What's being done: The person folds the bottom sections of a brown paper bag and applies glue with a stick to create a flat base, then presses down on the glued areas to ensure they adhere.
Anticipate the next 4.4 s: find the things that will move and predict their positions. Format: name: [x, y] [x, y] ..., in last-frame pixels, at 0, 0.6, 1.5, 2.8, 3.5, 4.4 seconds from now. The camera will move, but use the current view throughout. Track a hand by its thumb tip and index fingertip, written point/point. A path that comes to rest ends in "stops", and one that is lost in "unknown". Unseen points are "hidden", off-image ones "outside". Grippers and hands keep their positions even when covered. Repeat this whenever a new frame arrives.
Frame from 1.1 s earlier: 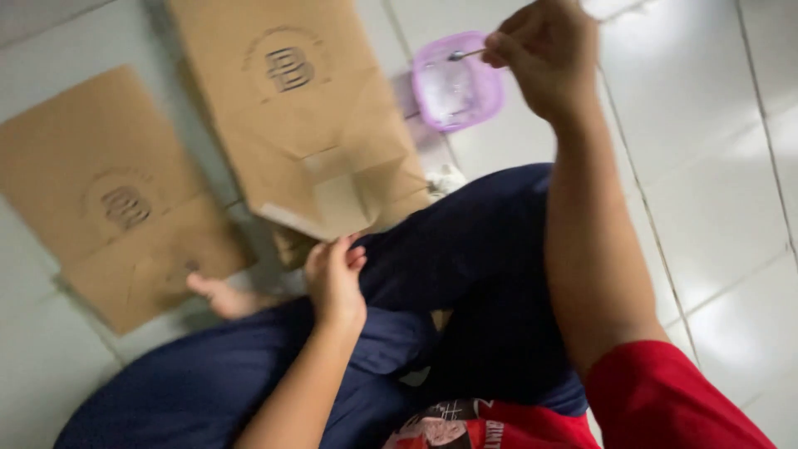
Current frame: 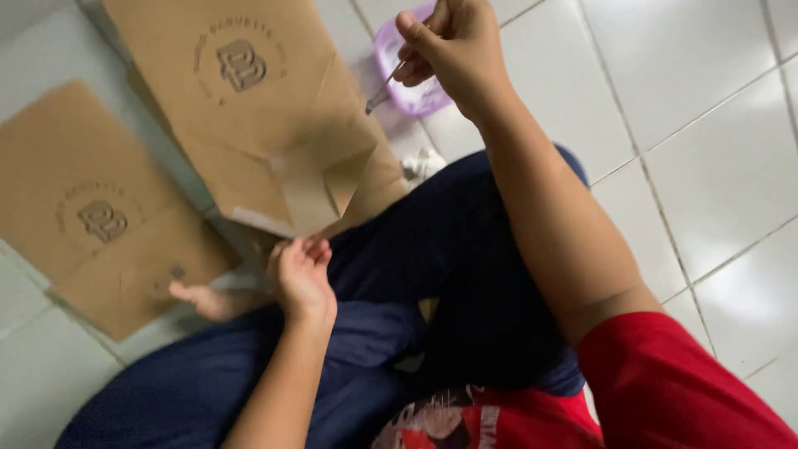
small metal glue applicator stick: [382, 90] [279, 232] [278, 242] [281, 239] [292, 238] [281, 248]
brown paper bag with open bottom flap: [268, 110] [262, 123] [257, 126] stops
right hand: [396, 15]/[429, 51] [256, 210]/[298, 207] [257, 236]/[270, 221] [255, 235]/[266, 222] [262, 236]/[275, 219] [264, 239]/[283, 224]

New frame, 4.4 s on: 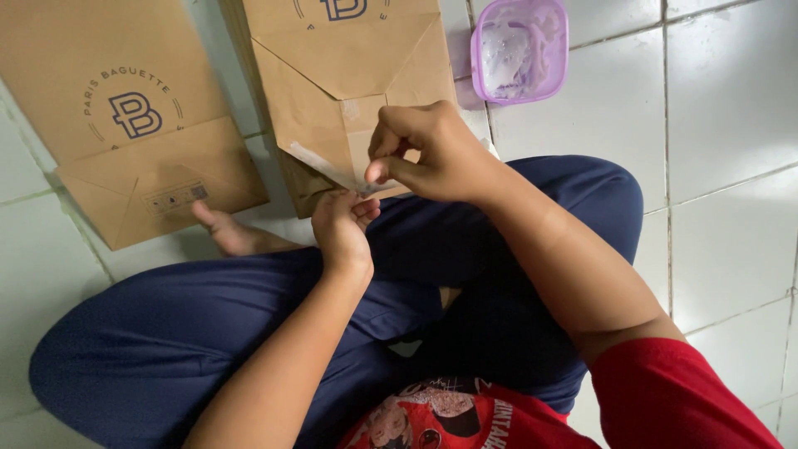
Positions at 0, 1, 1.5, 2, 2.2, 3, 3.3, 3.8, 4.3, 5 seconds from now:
small metal glue applicator stick: [372, 186] [403, 171] [397, 174] [400, 183] [385, 188] [376, 177] [405, 168] [375, 189] [385, 179] [399, 164]
right hand: [358, 172]/[381, 162] [366, 152]/[392, 145] [359, 167]/[375, 151] [359, 166]/[378, 153] [351, 177]/[370, 164] [364, 155]/[384, 150] [370, 143]/[392, 140] [347, 178]/[368, 167] [354, 176]/[375, 163] [378, 130]/[402, 126]

